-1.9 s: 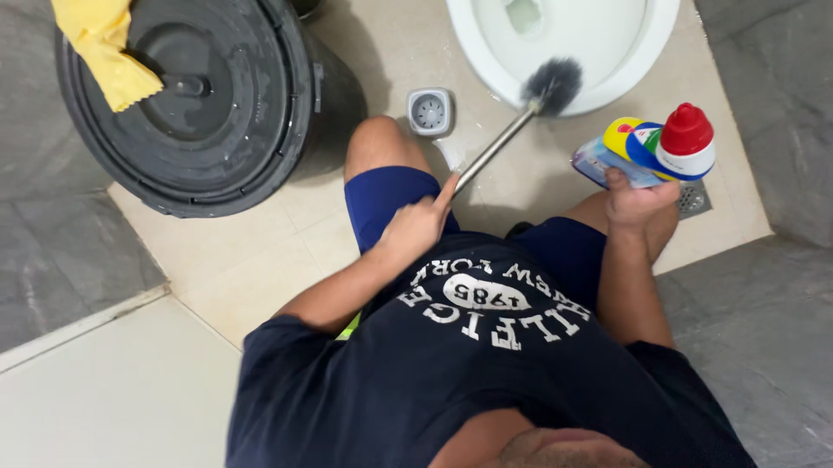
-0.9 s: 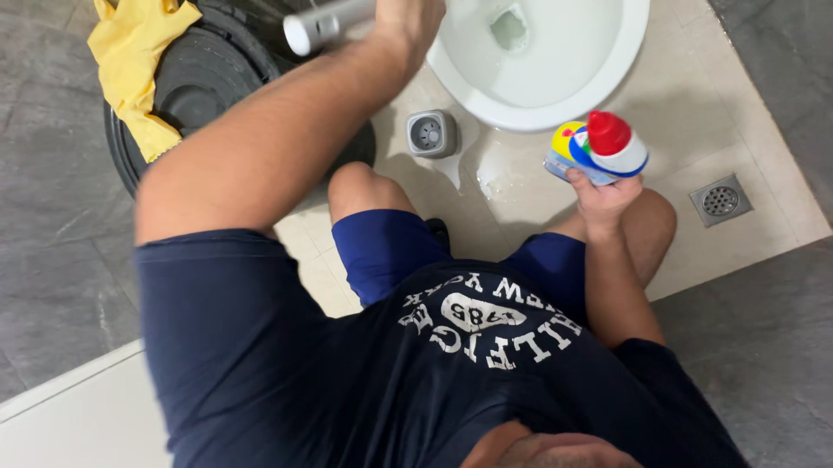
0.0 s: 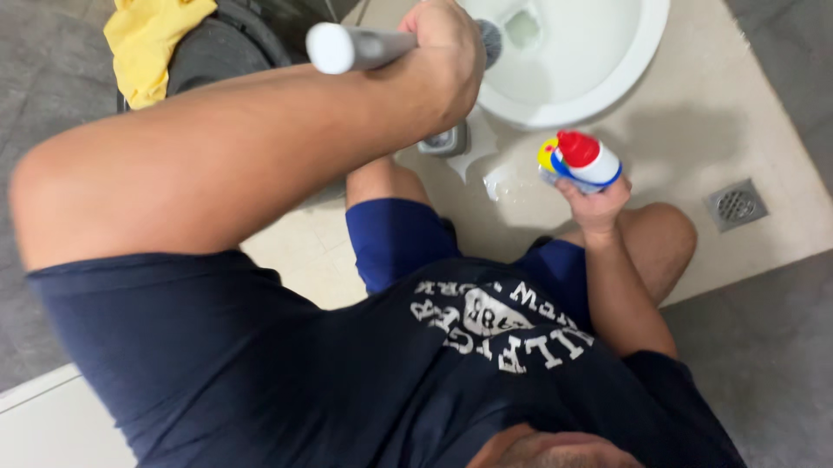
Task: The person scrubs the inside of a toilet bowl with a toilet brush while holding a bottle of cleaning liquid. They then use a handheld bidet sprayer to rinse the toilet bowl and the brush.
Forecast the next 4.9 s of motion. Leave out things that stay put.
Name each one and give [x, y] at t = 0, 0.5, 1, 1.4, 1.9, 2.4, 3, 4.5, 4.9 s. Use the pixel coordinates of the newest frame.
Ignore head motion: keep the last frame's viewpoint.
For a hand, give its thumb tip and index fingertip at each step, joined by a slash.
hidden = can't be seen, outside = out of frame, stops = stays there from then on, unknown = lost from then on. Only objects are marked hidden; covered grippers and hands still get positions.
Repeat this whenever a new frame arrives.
toilet brush with steel handle: [410, 44] [383, 54] [390, 47] outside outside [448, 20] [408, 137] [477, 57] [460, 94]
cleaner bottle with red cap: [579, 161] [593, 170] [570, 172] [575, 176] [564, 196] [551, 202] [616, 151] [607, 154] [602, 158]
left hand: [472, 52]/[488, 31] [370, 92]/[365, 56] [376, 93]/[372, 54] outside [497, 2]/outside [539, 52]/[570, 23] [411, 203]/[397, 171] [490, 100]/[493, 110] [468, 150]/[472, 162]
right hand: [554, 180]/[578, 152] [569, 186]/[601, 157] [550, 186]/[576, 163] [550, 187]/[578, 164] [551, 193]/[584, 176] [536, 203]/[566, 188] [589, 158]/[612, 123] [579, 170]/[615, 133] [576, 175]/[606, 139]

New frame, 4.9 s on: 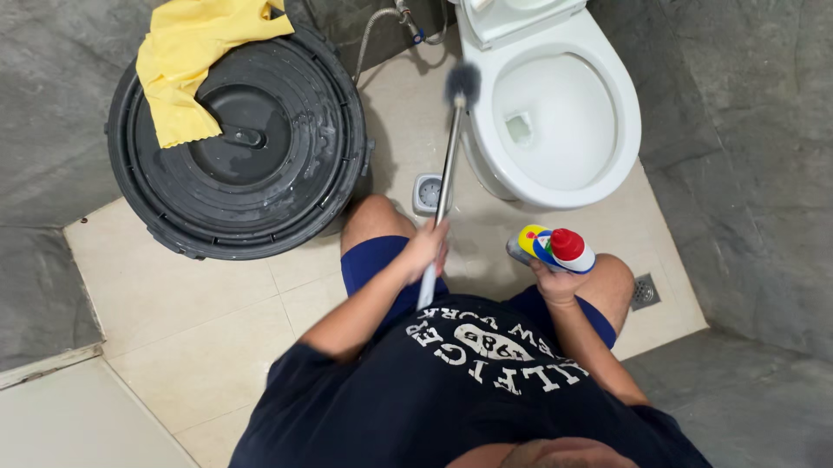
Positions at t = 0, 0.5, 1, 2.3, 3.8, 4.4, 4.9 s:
toilet brush with steel handle: [446, 179] [428, 190] [420, 219] [466, 113] [488, 115] [513, 214] [474, 215]
cleaner bottle with red cap: [552, 250] [558, 246] [557, 251] [564, 265] [556, 269] stops
left hand: [446, 224]/[445, 235] [419, 222]/[423, 242] [409, 263]/[395, 265] [425, 166]/[428, 137] [449, 167]/[447, 139] [434, 233]/[445, 211] [388, 261]/[396, 237]
right hand: [532, 259]/[554, 236] [538, 256]/[568, 235] [535, 262]/[564, 240] [543, 269]/[570, 252] [537, 276]/[560, 258] [533, 279]/[552, 265] [532, 279]/[549, 264]

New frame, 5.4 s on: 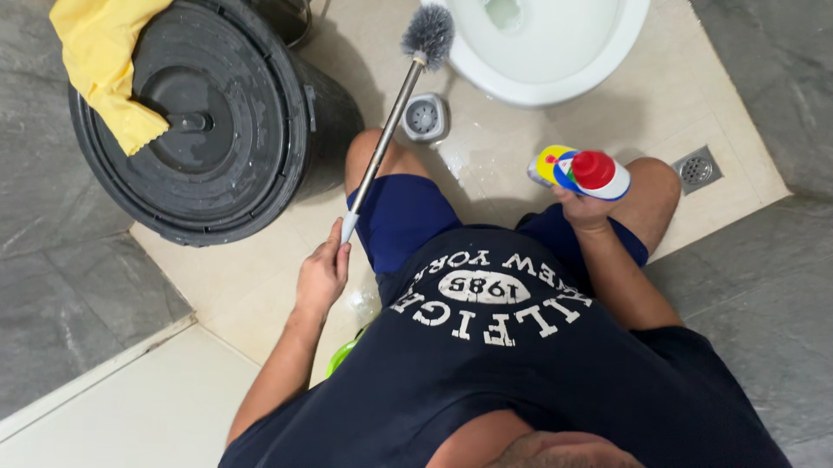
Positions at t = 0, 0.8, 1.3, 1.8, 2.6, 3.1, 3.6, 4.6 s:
toilet brush with steel handle: [381, 146] [381, 40] [451, 7] outside [469, 32] [449, 77] [419, 47] [502, 86]
cleaner bottle with red cap: [579, 173] [587, 192] [571, 201] [618, 153] [690, 106] [620, 80] [584, 126] [587, 161]
left hand: [347, 250]/[340, 223] [343, 141]/[338, 99] unknown
right hand: [553, 193]/[579, 163] [556, 194]/[577, 171] [545, 198]/[567, 184] [589, 164]/[623, 142] [642, 105]/[694, 80] [601, 95]/[634, 76] [560, 132]/[597, 117] [558, 170]/[595, 155]

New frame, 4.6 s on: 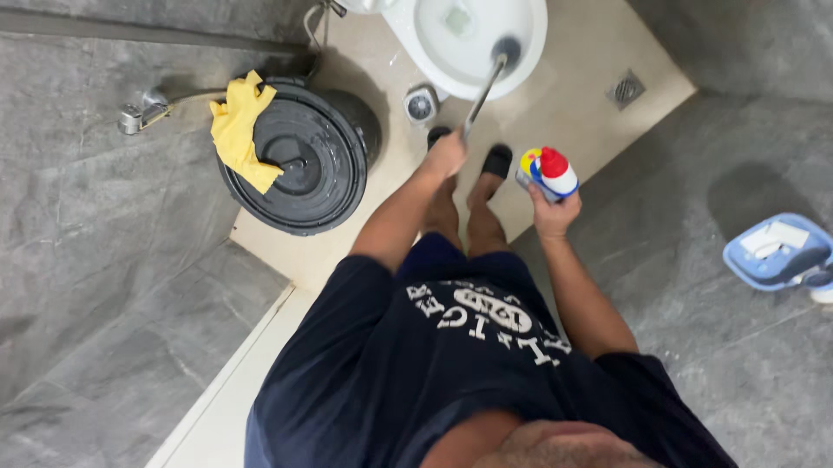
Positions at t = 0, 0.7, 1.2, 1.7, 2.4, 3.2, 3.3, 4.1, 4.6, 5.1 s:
toilet brush with steel handle: [479, 104] [502, 93] [510, 90] [472, 129] [438, 65] [431, 58] [421, 71] [456, 112] [469, 117] [470, 151]
cleaner bottle with red cap: [548, 173] [557, 195] [572, 183] [572, 186] [568, 189] [567, 189] [569, 188] [571, 179] [571, 175] [570, 167]
left hand: [462, 154]/[456, 129] [502, 121]/[496, 110] [512, 126]/[504, 108] [452, 171]/[449, 157] [442, 93]/[443, 91] [417, 87]/[412, 72] [410, 97]/[405, 84] [438, 137]/[432, 128] [451, 154]/[449, 141] [438, 217]/[433, 194]
right hand: [530, 184]/[553, 167] [539, 202]/[560, 184] [552, 195]/[574, 177] [554, 196]/[577, 177] [550, 195]/[568, 179] [550, 194]/[569, 180] [551, 194]/[570, 179] [551, 186]/[572, 170] [555, 182]/[575, 164] [552, 178]/[575, 157]

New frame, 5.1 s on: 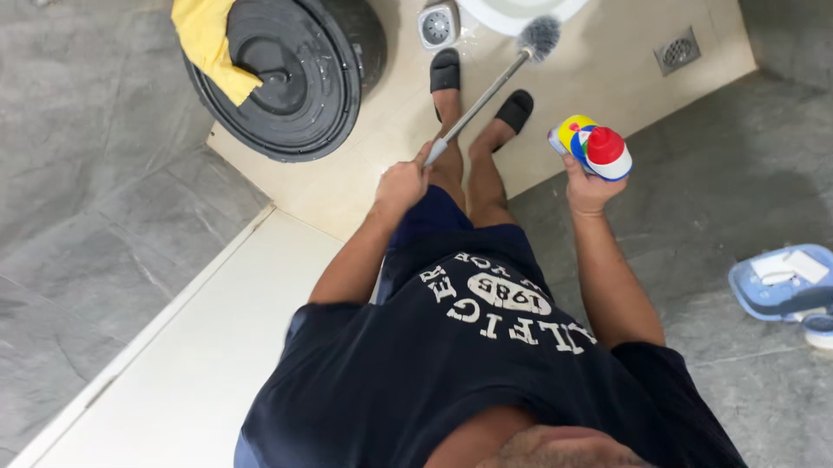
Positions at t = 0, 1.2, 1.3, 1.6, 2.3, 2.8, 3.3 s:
toilet brush with steel handle: [479, 104] [516, 15] [520, 21] [533, 7] [468, 25] [345, 101] [379, 90]
cleaner bottle with red cap: [590, 147] [570, 145] [569, 143] [572, 143] [555, 152] [547, 151] [540, 144]
left hand: [426, 175]/[425, 147] [503, 63]/[519, 87] [507, 83]/[521, 103] [524, 91]/[523, 99] [464, 116]/[464, 116] [373, 184]/[361, 178] [376, 168]/[358, 156]
right hand: [567, 155]/[598, 135] [541, 157]/[574, 129] [539, 156]/[573, 127] [541, 157]/[573, 130] [535, 165]/[562, 140] [524, 164]/[552, 133] [518, 160]/[547, 127]

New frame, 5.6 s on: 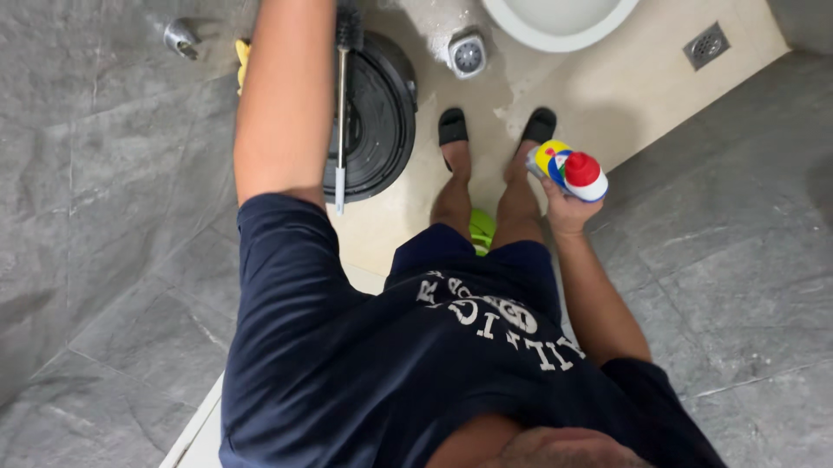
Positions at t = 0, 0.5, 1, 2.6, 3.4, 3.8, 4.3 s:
cleaner bottle with red cap: [568, 172] [584, 176] [582, 157] [578, 175] [578, 182] [559, 155] [560, 175]
chrome handheld bidet sprayer: hidden hidden [417, 35] hidden [455, 52] [423, 75] [426, 96]
right hand: [544, 181]/[574, 160] [562, 184]/[592, 164] [563, 168]/[582, 144] [560, 185]/[578, 163] [565, 197]/[587, 172] [547, 168]/[565, 143] [548, 189]/[561, 164]

